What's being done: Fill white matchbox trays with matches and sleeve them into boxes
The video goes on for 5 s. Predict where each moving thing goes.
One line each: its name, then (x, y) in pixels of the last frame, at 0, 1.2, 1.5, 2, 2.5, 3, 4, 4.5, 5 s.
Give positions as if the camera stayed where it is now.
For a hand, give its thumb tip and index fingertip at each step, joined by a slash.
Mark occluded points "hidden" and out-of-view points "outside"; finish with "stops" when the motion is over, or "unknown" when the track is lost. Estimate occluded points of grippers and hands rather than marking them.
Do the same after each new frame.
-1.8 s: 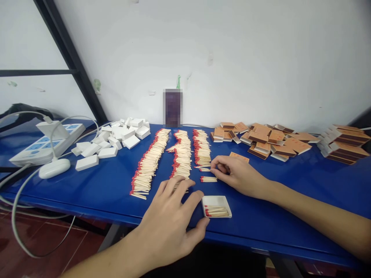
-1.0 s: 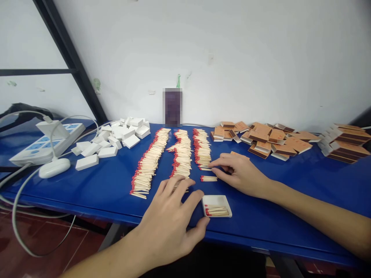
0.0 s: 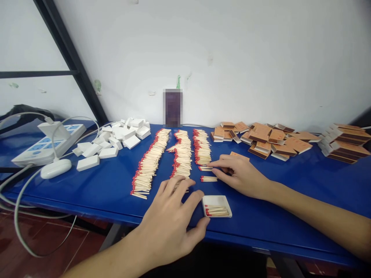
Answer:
right hand: (213, 169)/(206, 169) (212, 170)/(204, 167) (212, 171)/(205, 168) (211, 170)/(207, 168) (211, 170)/(207, 170) (212, 172)/(209, 174) (207, 179)/(205, 181) (209, 180)/(204, 181) (211, 180)/(205, 184)

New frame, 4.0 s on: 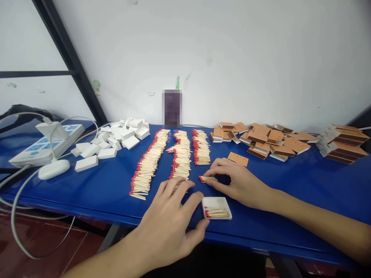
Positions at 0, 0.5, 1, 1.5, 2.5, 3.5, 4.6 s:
white matchbox tray: (217, 208) (217, 208) (217, 207) (217, 208) (216, 207) (210, 203) (213, 203)
small bunch of red-tipped matches: (207, 179) (208, 180) (207, 181) (208, 180) (210, 176) (209, 203) (212, 201)
right hand: (206, 179)/(204, 181) (208, 181)/(203, 182) (210, 181)/(204, 184) (211, 180)/(208, 183) (214, 176)/(212, 180) (216, 208)/(207, 212) (221, 191)/(208, 192)

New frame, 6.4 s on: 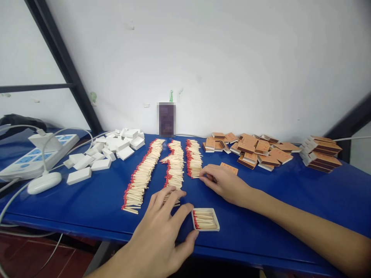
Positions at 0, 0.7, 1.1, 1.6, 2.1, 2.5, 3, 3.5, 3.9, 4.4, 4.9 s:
left hand: (191, 227)/(195, 209) (192, 227)/(197, 209) (192, 228)/(198, 210) (194, 230)/(198, 212) (195, 231)/(199, 212) (195, 230)/(199, 214) (195, 232)/(199, 214) stops
right hand: (202, 176)/(202, 181) (203, 177)/(204, 181) (204, 178)/(205, 181) (204, 180)/(203, 182) (204, 180)/(202, 182) (201, 177)/(197, 174) (202, 179)/(196, 177) (202, 179)/(195, 177) (202, 179)/(196, 178) (202, 179)/(197, 180) (202, 179)/(198, 181)

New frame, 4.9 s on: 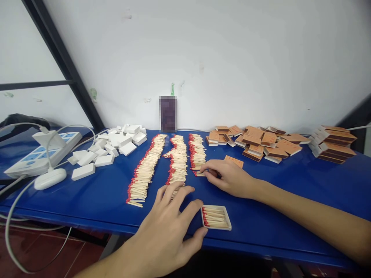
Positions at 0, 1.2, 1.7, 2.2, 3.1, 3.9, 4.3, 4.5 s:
small bunch of red-tipped matches: (200, 174) (201, 175) (201, 174) (201, 175) (201, 179) stops
right hand: (206, 173)/(202, 175) (206, 174)/(196, 174) (207, 172)/(202, 175) (207, 174)/(199, 174) (205, 179)/(202, 182) (203, 178)/(201, 180) (203, 181)/(201, 182) (204, 177)/(200, 177)

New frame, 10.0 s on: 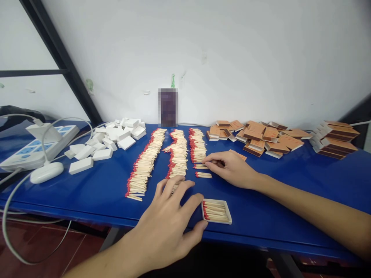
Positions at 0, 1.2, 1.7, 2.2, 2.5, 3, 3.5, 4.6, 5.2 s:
right hand: (205, 163)/(204, 168) (206, 170)/(201, 173) (206, 168)/(201, 172) (206, 165)/(202, 165) (205, 167)/(202, 167) (206, 168)/(203, 168) (206, 167)/(203, 169) (201, 175)/(201, 173) (201, 174)/(202, 174)

